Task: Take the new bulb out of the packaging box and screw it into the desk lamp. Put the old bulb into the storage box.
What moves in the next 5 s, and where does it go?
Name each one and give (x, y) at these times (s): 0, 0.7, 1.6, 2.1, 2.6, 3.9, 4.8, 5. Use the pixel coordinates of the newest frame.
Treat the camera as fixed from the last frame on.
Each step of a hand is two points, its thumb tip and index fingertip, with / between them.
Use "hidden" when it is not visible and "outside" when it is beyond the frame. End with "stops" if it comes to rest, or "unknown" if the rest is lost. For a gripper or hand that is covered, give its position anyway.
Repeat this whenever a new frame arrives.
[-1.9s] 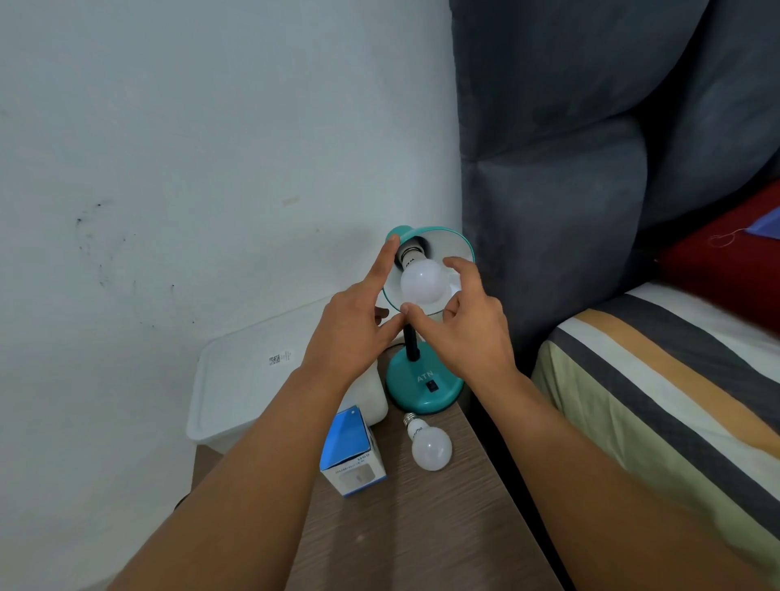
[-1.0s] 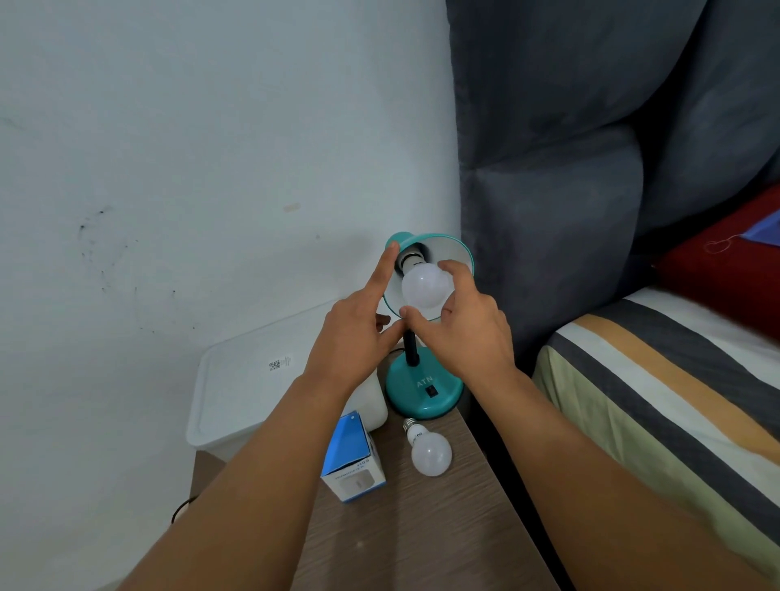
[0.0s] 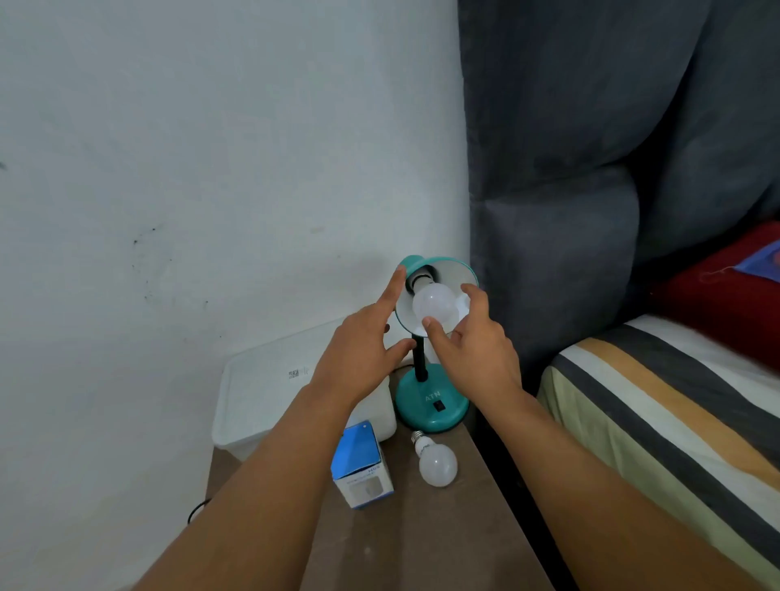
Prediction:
white storage box lid: (290, 375) (290, 375) (298, 374) (295, 366) (300, 416) outside outside outside
left hand: (417, 339)/(398, 263) (251, 437)/(225, 396) (259, 437)/(236, 402) (251, 432)/(214, 385) (252, 525)/(206, 457) outside outside (272, 550)/(212, 520)
right hand: (430, 315)/(464, 285) (349, 418)/(368, 361) (343, 404)/(369, 345) (341, 400)/(363, 339) (367, 469)/(364, 386) outside/(486, 572) (428, 567)/(446, 492) (420, 505)/(434, 454)

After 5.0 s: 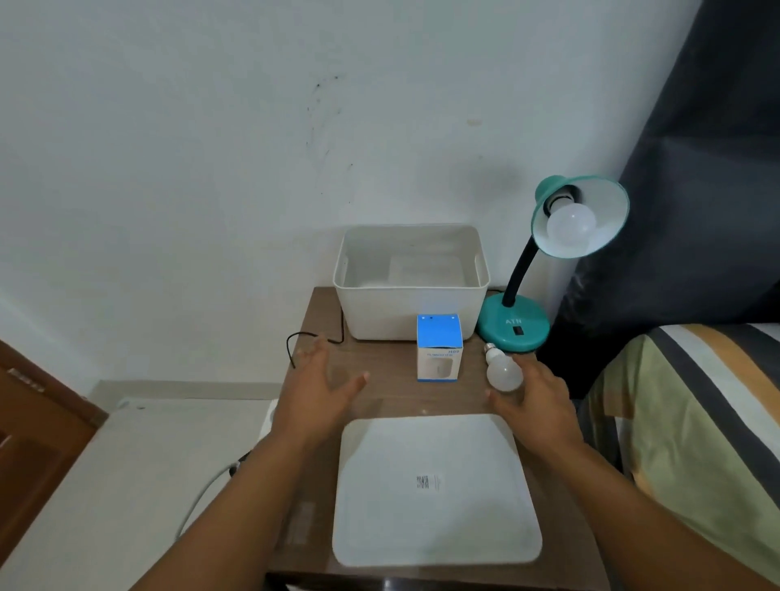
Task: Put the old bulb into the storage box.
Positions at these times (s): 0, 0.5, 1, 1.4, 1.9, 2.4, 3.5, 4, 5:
white light bulb: (502, 370) (502, 368) (510, 334) (466, 263) (448, 248) (451, 255) (464, 276) stops
white storage box lid: (434, 486) (434, 486) (434, 486) (434, 486) (434, 486) (434, 486) (434, 486) (433, 473) (445, 441)
left hand: (367, 370)/(322, 336) (371, 298)/(328, 266) (367, 287)/(344, 263) (364, 287)/(338, 261) (362, 291)/(333, 263) (362, 293)/(332, 264) (377, 524)/(336, 455) (370, 555)/(332, 477) (381, 531)/(354, 444)
right hand: (486, 391)/(508, 361) (485, 378)/(505, 352) (496, 352)/(515, 318) (453, 278)/(472, 247) (436, 254)/(454, 235) (436, 261)/(462, 240) (499, 530)/(518, 446) (497, 559)/(528, 457) (516, 531)/(541, 436)

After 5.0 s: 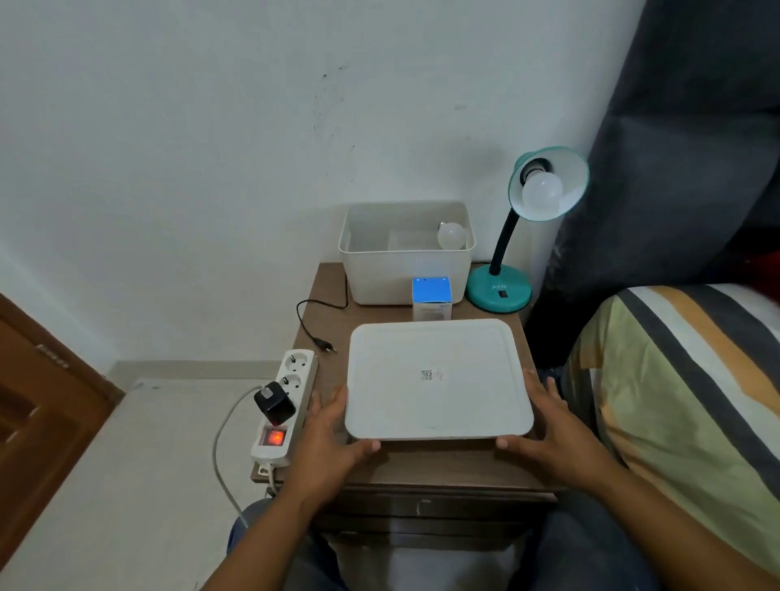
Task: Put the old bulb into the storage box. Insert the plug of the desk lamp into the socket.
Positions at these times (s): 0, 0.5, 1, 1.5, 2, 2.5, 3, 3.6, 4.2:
white storage box lid: (436, 378) (413, 271) (409, 230) (410, 225) stops
left hand: (382, 442)/(359, 373) (359, 317)/(333, 261) (359, 261)/(355, 222) (364, 252)/(364, 218) (362, 249)/(360, 222) (362, 248)/(361, 221) (361, 254)/(359, 226) (304, 323)/(283, 305) (279, 383)/(291, 356)
right hand: (494, 439)/(516, 363) (465, 317)/(480, 253) (448, 262)/(458, 219) (449, 254)/(457, 218) (445, 251)/(455, 219) (446, 251)/(455, 223) (442, 250)/(463, 227) (408, 269)/(414, 241) (328, 338)/(333, 324)

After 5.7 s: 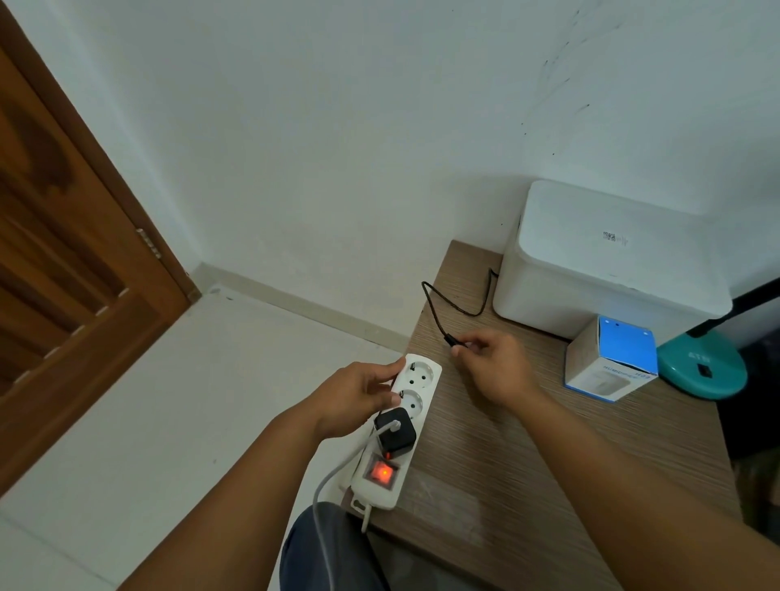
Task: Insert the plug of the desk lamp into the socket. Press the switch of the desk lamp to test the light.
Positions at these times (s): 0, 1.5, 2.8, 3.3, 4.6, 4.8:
black lamp plug: (456, 344) (420, 374) stops
left hand: (396, 396)/(407, 358) (398, 397)/(408, 359) (423, 360)/(412, 325) (622, 468)/(599, 408) (695, 438)/(663, 384) (694, 438)/(662, 385)
right hand: (454, 344)/(452, 336) (419, 374)/(415, 359) (503, 416)/(507, 372) (660, 518)/(688, 465) (694, 409)/(724, 375) (692, 407)/(722, 373)

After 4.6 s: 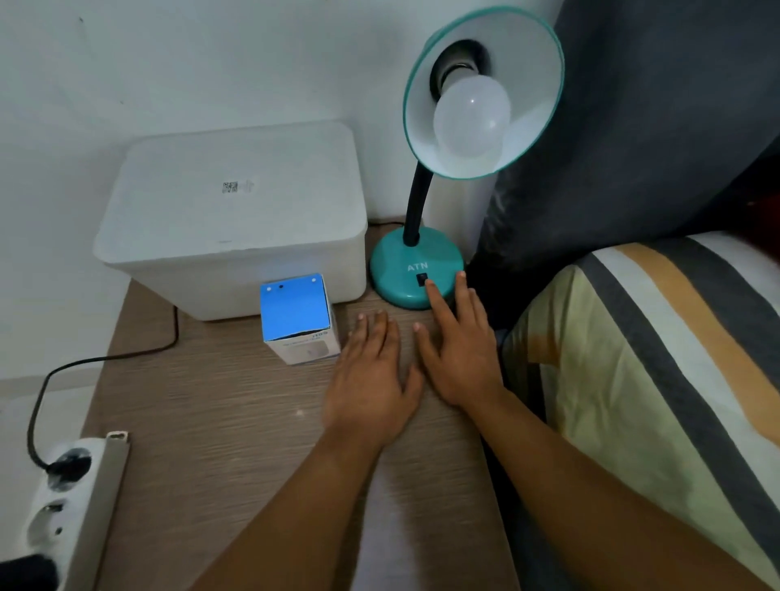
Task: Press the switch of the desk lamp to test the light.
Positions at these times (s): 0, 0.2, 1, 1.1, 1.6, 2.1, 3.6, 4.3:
right hand: (417, 325)/(432, 276) (415, 324)/(430, 275) (417, 320)/(432, 273) (417, 320)/(431, 272) (421, 320)/(430, 274) (422, 320)/(429, 274) (417, 308)/(426, 271) (410, 307)/(425, 270)

